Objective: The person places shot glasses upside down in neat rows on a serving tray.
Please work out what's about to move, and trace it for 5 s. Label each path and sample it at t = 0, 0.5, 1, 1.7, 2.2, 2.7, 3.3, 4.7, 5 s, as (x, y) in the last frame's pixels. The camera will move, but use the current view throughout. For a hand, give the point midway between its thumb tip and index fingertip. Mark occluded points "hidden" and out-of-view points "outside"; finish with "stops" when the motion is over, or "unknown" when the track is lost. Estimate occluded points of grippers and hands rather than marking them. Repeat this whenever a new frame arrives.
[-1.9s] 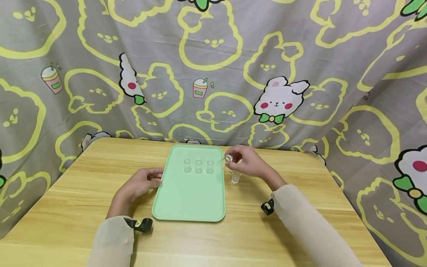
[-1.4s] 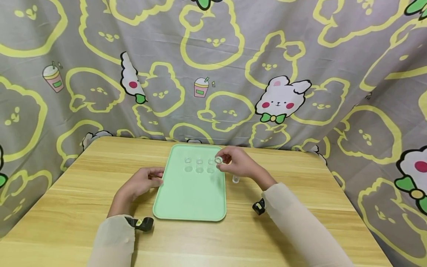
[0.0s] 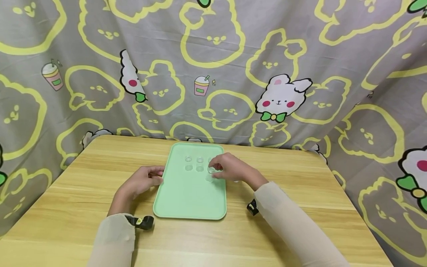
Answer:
right hand: (210, 174) (211, 173) (211, 172) (222, 161) (236, 155) (242, 158) (239, 164) (234, 167) (235, 165)

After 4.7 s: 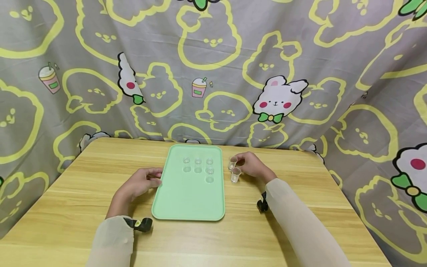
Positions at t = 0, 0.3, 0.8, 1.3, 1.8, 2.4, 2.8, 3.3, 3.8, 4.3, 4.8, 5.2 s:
clear shot glass: (233, 163) (234, 162) (239, 157) (238, 148) (228, 148) (215, 150) (210, 153) (204, 156) (202, 159) (201, 163) (199, 166) (199, 170)
right hand: (232, 167) (233, 166) (237, 160) (237, 152) (228, 152) (214, 153) (209, 155) (205, 158) (203, 161) (200, 163) (197, 167) (196, 170)

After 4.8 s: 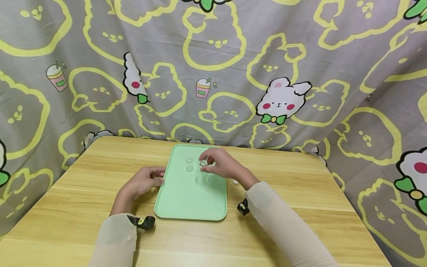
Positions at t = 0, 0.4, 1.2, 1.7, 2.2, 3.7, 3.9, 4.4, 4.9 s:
clear shot glass: (202, 166) (202, 170) (201, 174) stops
right hand: (200, 166) (199, 170) (198, 174) (198, 175) (197, 174) (227, 166) (231, 168) (238, 173) (239, 179)

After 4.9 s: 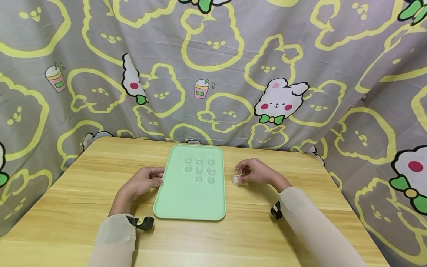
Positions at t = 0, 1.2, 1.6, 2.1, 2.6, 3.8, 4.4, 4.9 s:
clear shot glass: (237, 176) (239, 167) (238, 159) (232, 151) (223, 151) (201, 153) (193, 153) (190, 157)
right hand: (237, 178) (238, 170) (237, 161) (233, 156) (224, 155) (202, 154) (195, 155) (191, 158)

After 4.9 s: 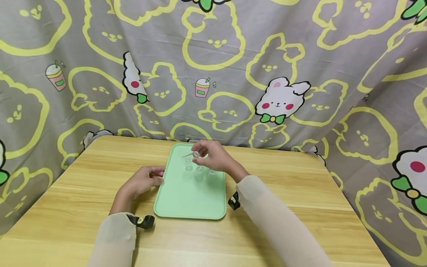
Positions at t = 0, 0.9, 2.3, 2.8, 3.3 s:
clear shot glass: (191, 156) (189, 164) (188, 173) stops
right hand: (192, 157) (186, 164) (184, 173) stops

